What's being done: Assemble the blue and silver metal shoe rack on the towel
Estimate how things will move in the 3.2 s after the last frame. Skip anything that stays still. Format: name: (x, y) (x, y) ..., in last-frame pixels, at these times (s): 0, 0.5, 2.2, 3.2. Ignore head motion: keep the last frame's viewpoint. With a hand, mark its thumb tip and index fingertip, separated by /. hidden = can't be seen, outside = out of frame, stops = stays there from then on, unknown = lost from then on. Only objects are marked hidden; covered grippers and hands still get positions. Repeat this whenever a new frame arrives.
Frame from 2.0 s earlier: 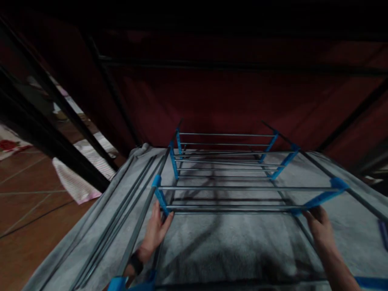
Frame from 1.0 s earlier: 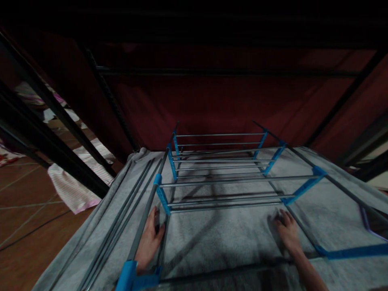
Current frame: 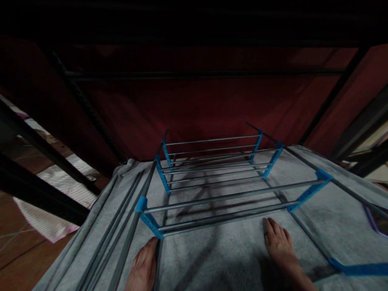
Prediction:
left hand: (154, 261)/(159, 240) (153, 263)/(160, 239) (159, 255)/(159, 242) (161, 252)/(161, 240)
right hand: (269, 235)/(264, 221) (264, 245)/(259, 227) (238, 193)/(232, 186) (223, 217)/(215, 212)

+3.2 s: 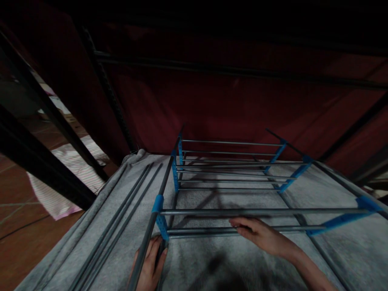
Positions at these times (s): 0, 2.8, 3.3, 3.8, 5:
left hand: (166, 253)/(165, 240) (170, 153)/(175, 155) (180, 153)/(182, 159) (181, 152)/(183, 156) (178, 150)/(181, 157)
right hand: (239, 229)/(229, 222) (193, 172)/(188, 168) (180, 172)/(173, 166) (178, 166)/(175, 166) (175, 164)/(176, 165)

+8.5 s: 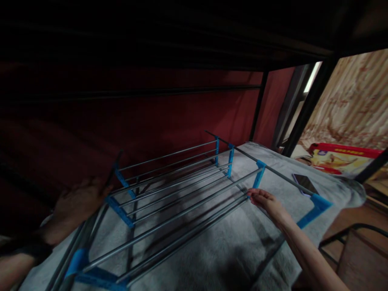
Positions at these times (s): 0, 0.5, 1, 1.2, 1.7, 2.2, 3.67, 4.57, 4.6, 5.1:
blue and silver metal shoe rack: (194, 198) (194, 198) (198, 195) (200, 195) (201, 194) (206, 196) (204, 192) stops

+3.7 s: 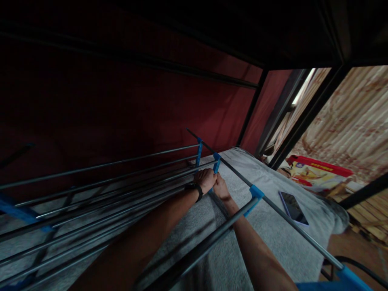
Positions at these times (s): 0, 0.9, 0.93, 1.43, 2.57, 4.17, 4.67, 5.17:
blue and silver metal shoe rack: (174, 217) (175, 216) (175, 216) (174, 217) (153, 240) outside outside outside
left hand: (216, 175)/(213, 177) (215, 177)/(212, 175) (215, 177)/(212, 176) (214, 177)/(212, 176) (206, 184)/(209, 179) outside unknown
right hand: (212, 178)/(212, 178) (212, 178)/(211, 176) (212, 178)/(211, 176) (211, 178)/(210, 176) (210, 181)/(211, 180) (225, 221)/(222, 212) (230, 240)/(223, 228) (233, 232)/(225, 226)

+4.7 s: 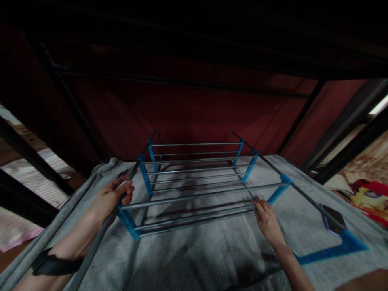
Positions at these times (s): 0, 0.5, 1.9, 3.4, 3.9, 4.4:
blue and silver metal shoe rack: (203, 188) (205, 187) (206, 186) (208, 185) stops
silver metal rod: (203, 222) (203, 222) (203, 222) (205, 217) (206, 220) (216, 228)
left hand: (138, 177)/(134, 176) (133, 182)/(129, 181) (121, 190)/(120, 194) (144, 236)/(140, 237) stops
right hand: (257, 211)/(252, 202) (260, 206)/(254, 202) (252, 236)/(246, 224) (244, 211)/(243, 210) (230, 219)/(224, 215) (237, 231)/(233, 227)

